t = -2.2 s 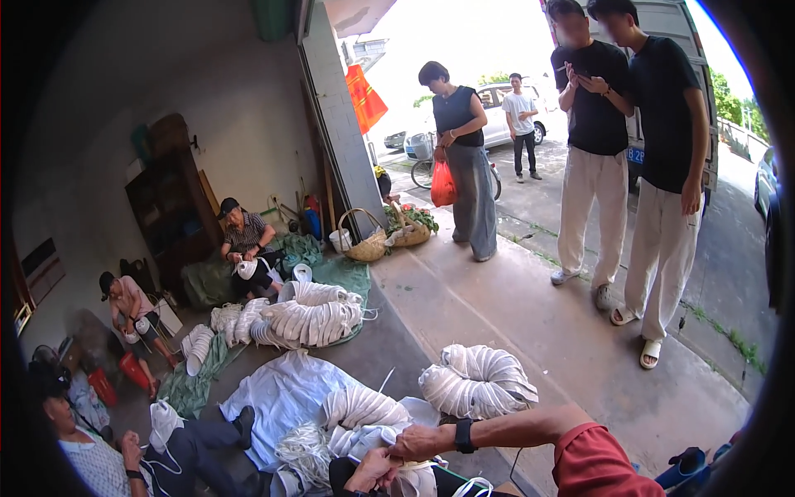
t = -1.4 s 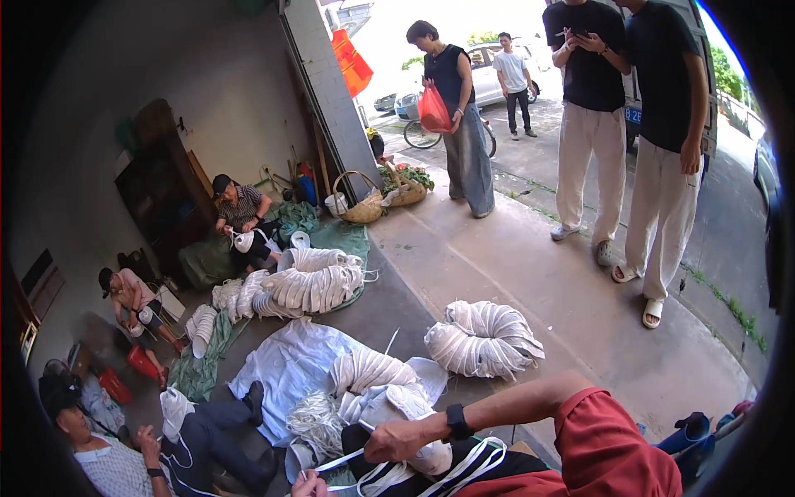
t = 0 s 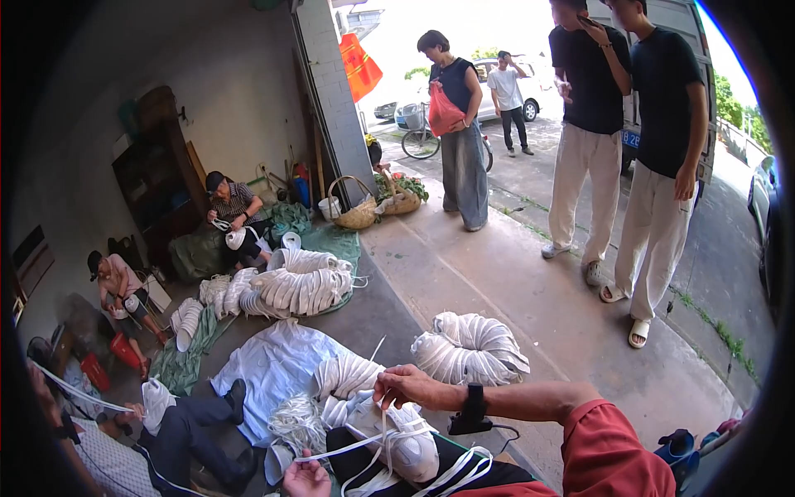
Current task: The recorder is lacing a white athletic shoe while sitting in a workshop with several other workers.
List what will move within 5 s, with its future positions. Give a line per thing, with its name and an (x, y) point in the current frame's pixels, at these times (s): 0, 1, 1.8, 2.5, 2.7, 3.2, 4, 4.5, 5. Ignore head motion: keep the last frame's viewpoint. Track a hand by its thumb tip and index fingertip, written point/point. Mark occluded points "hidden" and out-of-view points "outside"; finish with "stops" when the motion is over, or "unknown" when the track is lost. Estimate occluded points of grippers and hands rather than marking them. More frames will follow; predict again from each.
left hand: (291, 462)/(298, 459) (301, 461)/(305, 454) (306, 466)/(307, 456) (307, 468)/(306, 463) (307, 468)/(307, 464) (306, 472)/(310, 474) outside outside outside
right hand: (381, 374)/(378, 391) (392, 371)/(387, 383) (394, 371)/(389, 381) (399, 371)/(393, 379) (399, 372)/(393, 380) (406, 367)/(401, 376) (474, 316)/(472, 322) (577, 234)/(576, 235) (548, 294)/(545, 295)

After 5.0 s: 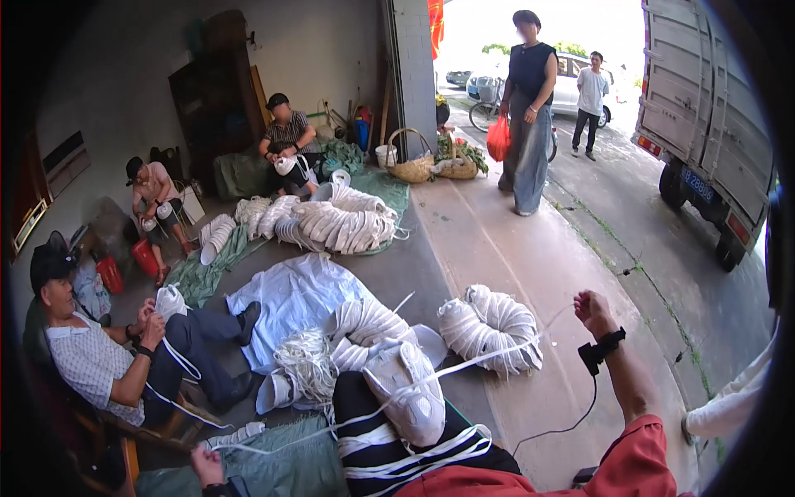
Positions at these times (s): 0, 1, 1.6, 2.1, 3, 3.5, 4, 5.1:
left hand: (197, 442)/(198, 446) (397, 393)/(393, 390) (391, 398)/(387, 398) (393, 401)/(390, 399) (396, 396)/(389, 395) (395, 394)/(388, 394) (394, 395)/(390, 395) (403, 396)/(400, 389)
right hand: (583, 293)/(581, 294) (419, 389)/(416, 385) (418, 388)/(422, 383) (419, 387)/(418, 383) (417, 393)/(417, 384) (419, 393)/(416, 384) (414, 389)/(411, 381) (418, 388)/(417, 383)

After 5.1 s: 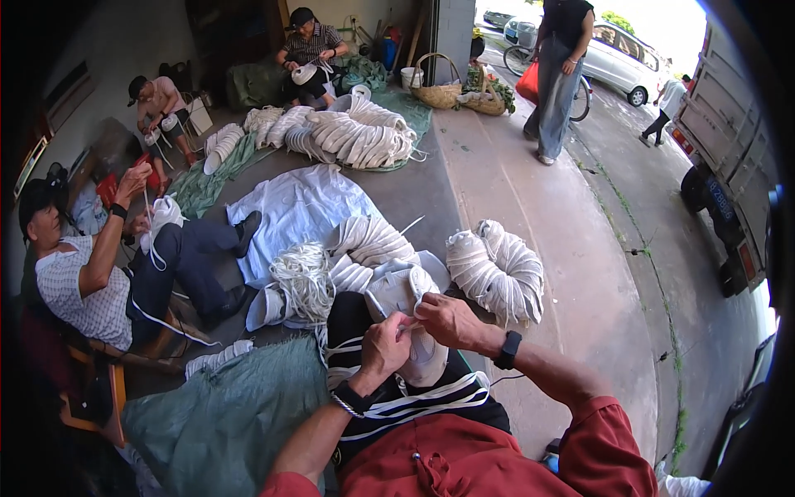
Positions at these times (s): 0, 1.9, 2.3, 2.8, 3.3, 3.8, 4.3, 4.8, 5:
left hand: (408, 330)/(406, 321) (395, 322)/(392, 319) (384, 318)/(380, 313) (387, 321)/(382, 321) (388, 329)/(384, 322) (397, 332)/(393, 329) (389, 330)/(389, 320) (289, 330)/(293, 318) (205, 353)/(207, 343)
right hand: (425, 323)/(425, 318) (406, 321)/(410, 310) (420, 325)/(421, 312) (422, 320)/(425, 315) (426, 316)/(423, 309) (423, 315)/(422, 307) (435, 310)/(436, 302) (525, 225)/(521, 235) (594, 178)/(591, 183)

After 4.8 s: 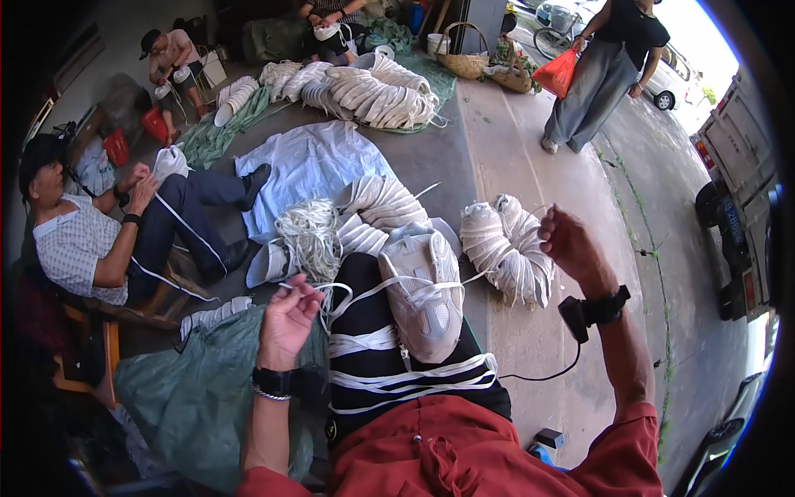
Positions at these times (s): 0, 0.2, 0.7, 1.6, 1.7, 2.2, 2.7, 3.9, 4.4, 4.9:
flat white shoelace: (421, 290) (421, 292) (413, 293) (425, 291) (423, 293) (420, 294) (426, 297) (420, 298) (419, 295) (401, 305)
left hand: (294, 292)/(300, 278) (202, 312)/(205, 300) (165, 384)/(162, 376) (368, 308)/(392, 313) (360, 302)/(382, 301) (235, 331)/(236, 330) (217, 366)/(217, 373) (379, 300)/(384, 310) (394, 298)/(395, 310) (394, 302)/(386, 304)
right hand: (559, 206)/(554, 216) (633, 171)/(629, 176) (680, 184)/(677, 181) (728, 204)/(722, 186) (735, 208)/(727, 190) (717, 216)/(714, 210) (710, 280)/(712, 282) (449, 281)/(447, 291) (448, 273)/(450, 273) (396, 288)/(391, 266)

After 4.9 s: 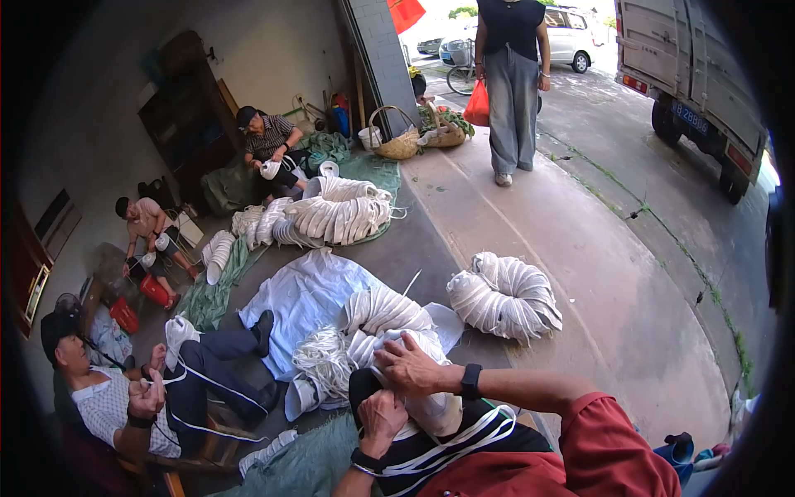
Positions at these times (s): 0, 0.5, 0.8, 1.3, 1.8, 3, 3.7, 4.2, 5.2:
flat white shoelace: (406, 396) (402, 403) (401, 404) (413, 378) (424, 383) (428, 384) (372, 403) (395, 382) (404, 384)
left hand: (398, 396)/(394, 400) (394, 396)/(380, 384) (392, 400)/(384, 390) (397, 399)/(388, 392) (420, 401)/(423, 412) (428, 371)/(426, 376) (316, 421)/(315, 430) (300, 408)/(306, 405) (320, 426)/(321, 426)
right hand: (396, 385)/(386, 369) (397, 392)/(390, 386) (397, 391)/(389, 384) (415, 343)/(416, 338) (416, 368)/(416, 364) (425, 369)/(422, 363) (400, 397)/(400, 391) (413, 336)/(415, 352) (454, 323)/(455, 333)

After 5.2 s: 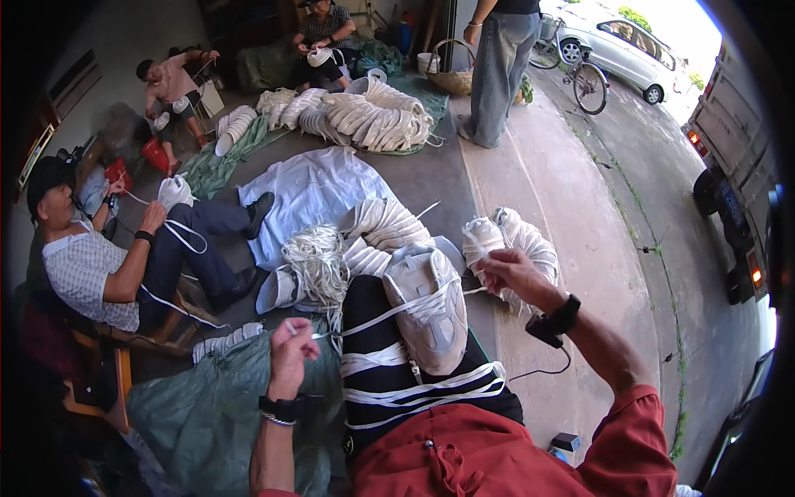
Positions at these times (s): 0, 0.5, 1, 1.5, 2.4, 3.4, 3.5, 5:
flat white shoelace: (416, 306) (423, 306) (410, 307) (412, 307) (440, 305) (433, 309) (433, 309) (407, 326)
left hand: (307, 328)/(308, 328) (413, 310)/(409, 304) (367, 317)/(364, 332) (341, 329)/(341, 336) (371, 307)/(374, 310) (406, 306)/(399, 310) (405, 306)/(399, 310) (392, 312)/(394, 302)
right hand: (489, 259)/(484, 270) (443, 298)/(439, 291) (441, 291)/(440, 282) (465, 274)/(473, 280) (650, 263)/(649, 266) (464, 289)/(459, 302) (460, 288)/(456, 302) (399, 305)/(398, 298)

